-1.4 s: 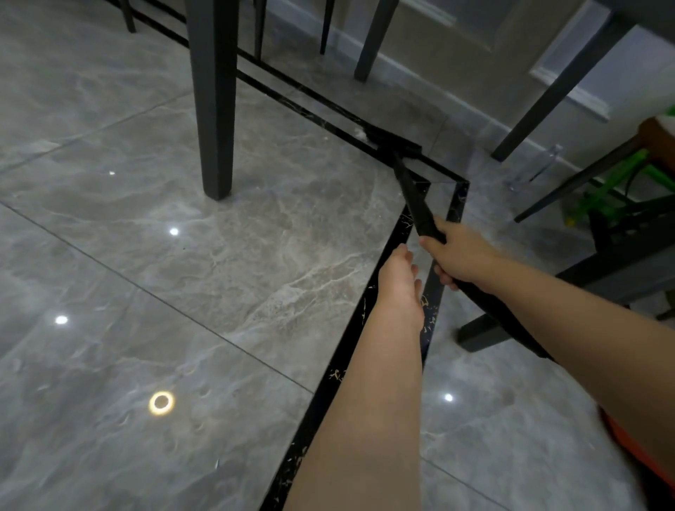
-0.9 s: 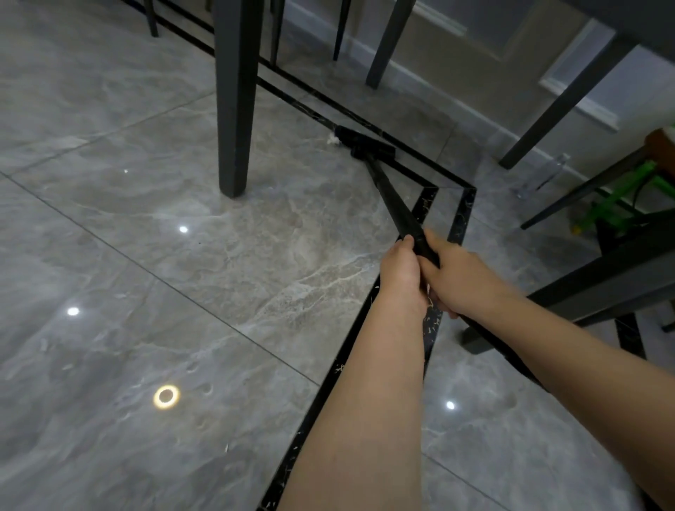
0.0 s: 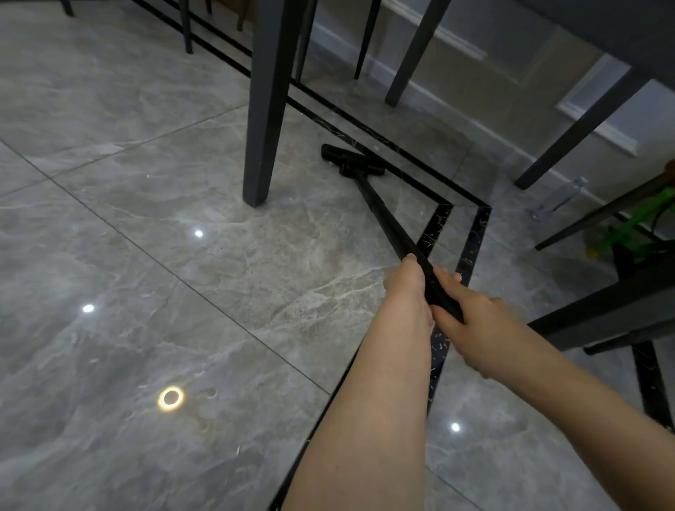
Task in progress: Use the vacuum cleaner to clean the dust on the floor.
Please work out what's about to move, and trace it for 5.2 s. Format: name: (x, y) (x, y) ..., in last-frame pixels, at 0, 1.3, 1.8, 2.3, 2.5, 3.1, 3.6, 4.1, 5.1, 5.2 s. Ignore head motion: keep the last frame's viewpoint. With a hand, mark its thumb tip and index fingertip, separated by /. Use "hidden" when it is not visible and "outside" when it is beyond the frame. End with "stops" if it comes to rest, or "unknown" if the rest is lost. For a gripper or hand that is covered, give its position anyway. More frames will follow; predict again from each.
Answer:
black vacuum cleaner wand with floor head and hose: (397, 236) (422, 229) (390, 229) (373, 239) (365, 198) (337, 186) (348, 226) (383, 248) (485, 287) (515, 306)
left hand: (422, 254)/(427, 268) (402, 235)/(414, 238) (398, 244)/(412, 248) (373, 253)/(385, 249) (369, 252)/(381, 249) (340, 231)/(351, 226) (350, 237)/(383, 255) (387, 266)/(399, 279) (491, 314)/(472, 314) (520, 337)/(490, 334)
right hand: (429, 302)/(431, 255) (439, 269)/(438, 241) (404, 284)/(405, 245) (403, 314)/(399, 259) (378, 230)/(376, 206) (349, 221)/(350, 185) (365, 295)/(368, 241) (388, 333)/(398, 274) (491, 402)/(515, 331) (524, 440)/(551, 355)

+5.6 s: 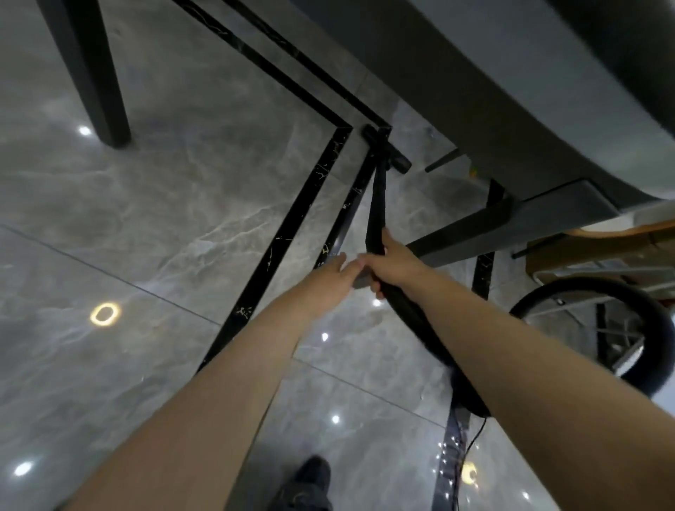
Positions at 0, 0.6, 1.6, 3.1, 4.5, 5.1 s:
black vacuum cleaner wand with floor head and hose: (376, 227) (335, 299) (286, 499) (100, 440) outside outside
left hand: (366, 256)/(350, 255) (267, 387)/(276, 397) outside (178, 440)/(196, 469) outside outside
right hand: (363, 259)/(387, 225) (319, 390)/(344, 324) outside outside outside outside

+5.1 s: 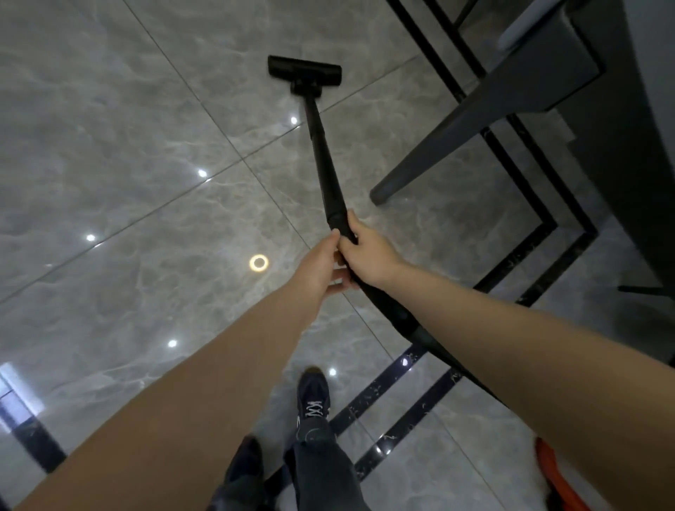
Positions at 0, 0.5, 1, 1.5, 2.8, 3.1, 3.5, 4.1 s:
black vacuum cleaner wand with floor head and hose: (330, 190) (339, 196) (352, 205) (335, 346) outside outside outside outside
left hand: (337, 230)/(352, 239) (326, 245)/(336, 252) (319, 275)/(333, 285) (345, 388)/(348, 405) outside outside outside outside
right hand: (338, 233)/(346, 204) (335, 244)/(350, 214) (349, 245)/(364, 217) (334, 454)/(351, 400) outside outside outside outside

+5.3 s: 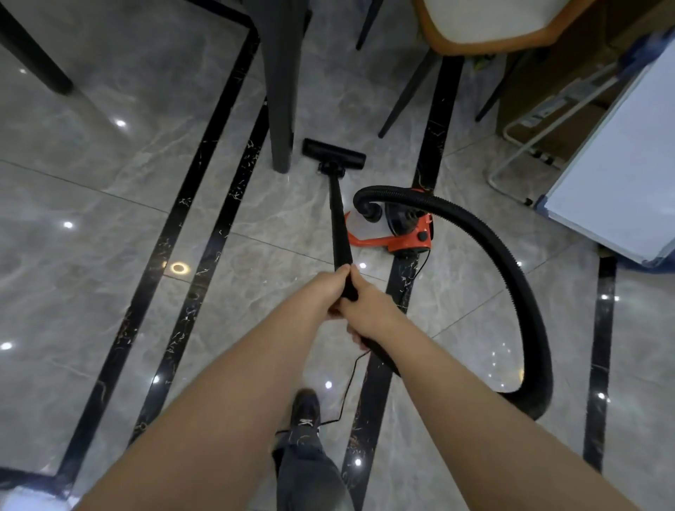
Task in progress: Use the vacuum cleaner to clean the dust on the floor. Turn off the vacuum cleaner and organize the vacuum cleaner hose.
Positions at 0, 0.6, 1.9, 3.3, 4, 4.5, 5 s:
black vacuum cleaner wand with floor head and hose: (341, 242) (359, 173) (371, 86) (398, 123) (429, 128) (500, 115) (557, 105)
left hand: (348, 266)/(351, 286) (360, 191)/(357, 216) (357, 123)/(358, 142) (443, 182)/(439, 166) (483, 182)/(474, 166) (554, 159)/(540, 144) (594, 152)/(588, 138)
right hand: (340, 299)/(350, 257) (359, 227)/(355, 227) (388, 125)/(391, 130) (470, 160)/(464, 157) (516, 153)/(516, 153) (600, 136)/(594, 134) (662, 122)/(650, 125)

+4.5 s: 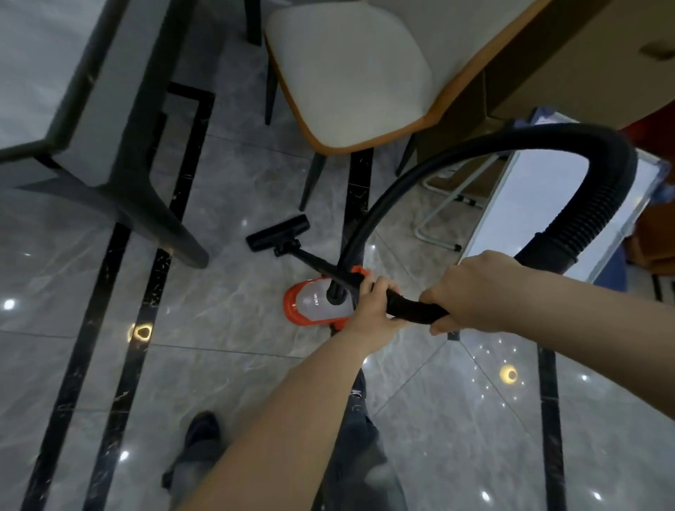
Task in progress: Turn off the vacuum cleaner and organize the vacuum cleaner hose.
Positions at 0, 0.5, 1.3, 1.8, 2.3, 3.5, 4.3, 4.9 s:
black vacuum cleaner wand with floor head and hose: (350, 281) (408, 256) (350, 230) (328, 242) (336, 221) (365, 250) (339, 245) (310, 276)
left hand: (412, 315)/(399, 296) (457, 288)/(450, 273) (357, 235)/(346, 224) (341, 249)/(327, 235) (353, 230)/(334, 219) (370, 254)/(363, 244) (341, 255)/(330, 250) (323, 273)/(306, 269)
right hand: (428, 329)/(433, 307) (491, 294)/(491, 278) (378, 232)/(384, 208) (369, 238)/(374, 230) (387, 212)/(379, 207) (380, 231)/(373, 237) (359, 267)/(379, 226) (335, 270)/(330, 269)

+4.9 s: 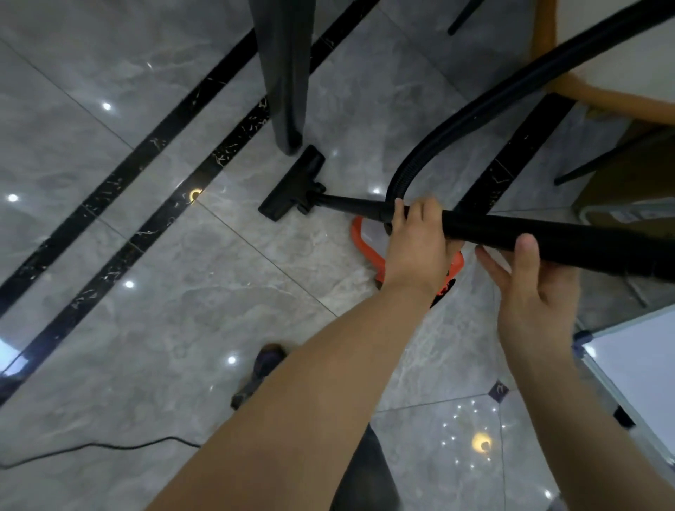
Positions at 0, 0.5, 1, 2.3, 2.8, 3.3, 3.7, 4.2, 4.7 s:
black vacuum cleaner wand with floor head and hose: (454, 224) (406, 239) (331, 215) (471, 234) (547, 239) (611, 242) (584, 245) (530, 245) (503, 245)
left hand: (461, 233)/(438, 214) (421, 247)/(398, 229) (337, 228)/(321, 206) (457, 246)/(446, 231) (520, 248)/(514, 233) (585, 256)/(580, 233) (552, 252)/(545, 238) (502, 251)/(505, 231) (480, 249)/(488, 233)
right hand: (525, 237)/(520, 230) (458, 237)/(464, 235) (358, 214)/(376, 210) (530, 224)/(547, 215) (627, 228)/(648, 225) outside (659, 247)/outside (469, 324)/(459, 306) (421, 323)/(444, 304)

